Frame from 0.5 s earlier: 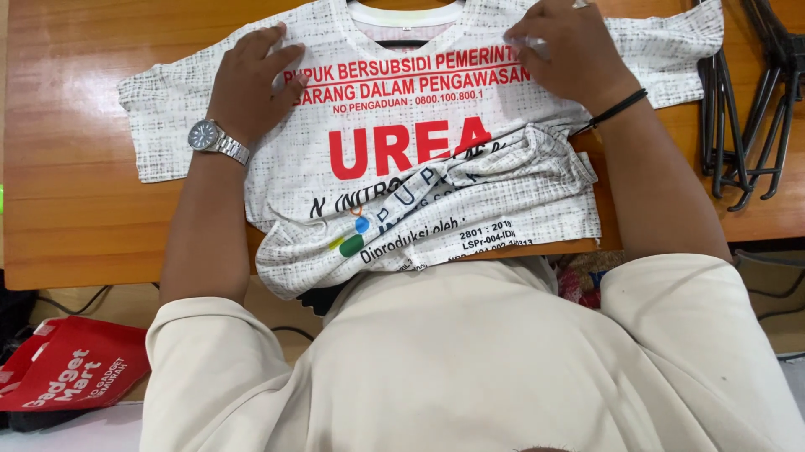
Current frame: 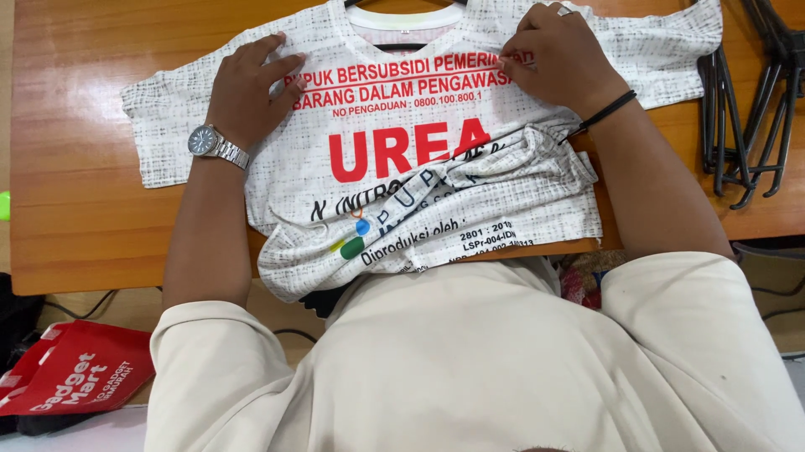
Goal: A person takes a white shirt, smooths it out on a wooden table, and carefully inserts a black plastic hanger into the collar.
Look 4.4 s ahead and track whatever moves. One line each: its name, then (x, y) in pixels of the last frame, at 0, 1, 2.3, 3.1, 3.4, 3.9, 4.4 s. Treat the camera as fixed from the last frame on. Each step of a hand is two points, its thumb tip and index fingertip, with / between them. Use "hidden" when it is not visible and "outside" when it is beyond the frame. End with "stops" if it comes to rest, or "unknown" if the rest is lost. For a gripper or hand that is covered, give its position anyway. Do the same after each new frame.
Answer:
white UREA printed T-shirt: (409, 151) (402, 119) (401, 123) (400, 135) stops
left hand: (299, 81)/(300, 59) (337, 88)/(315, 43) (332, 94)/(317, 49) (343, 109)/(326, 63) (340, 111)/(320, 68) stops
right hand: (504, 60)/(509, 54) (496, 62)/(505, 16) (498, 67)/(506, 20) stops

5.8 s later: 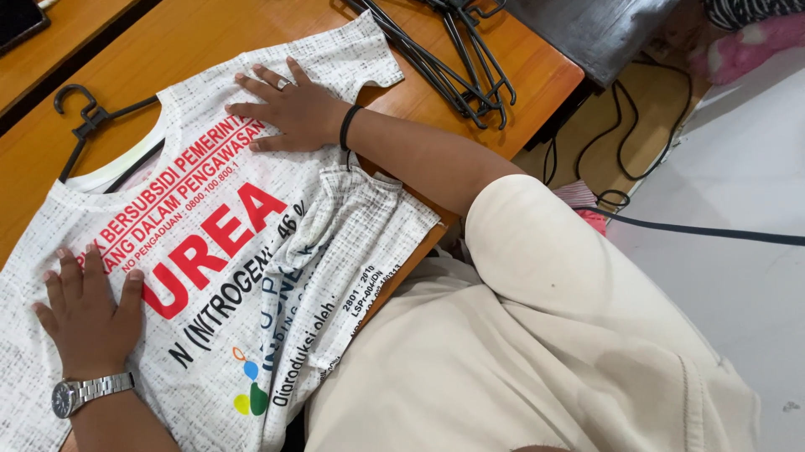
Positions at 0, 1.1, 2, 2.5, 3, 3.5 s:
left hand: (135, 275)/(89, 248) (134, 274)/(88, 249) (134, 274)/(90, 249) (134, 275)/(87, 249) (109, 283)/(66, 259) (103, 256)/(43, 253)
right hand: (252, 147)/(232, 109) (251, 146)/(232, 108) (252, 148)/(233, 109) (251, 148)/(231, 108) (258, 146)/(232, 99) (253, 135)/(229, 85)

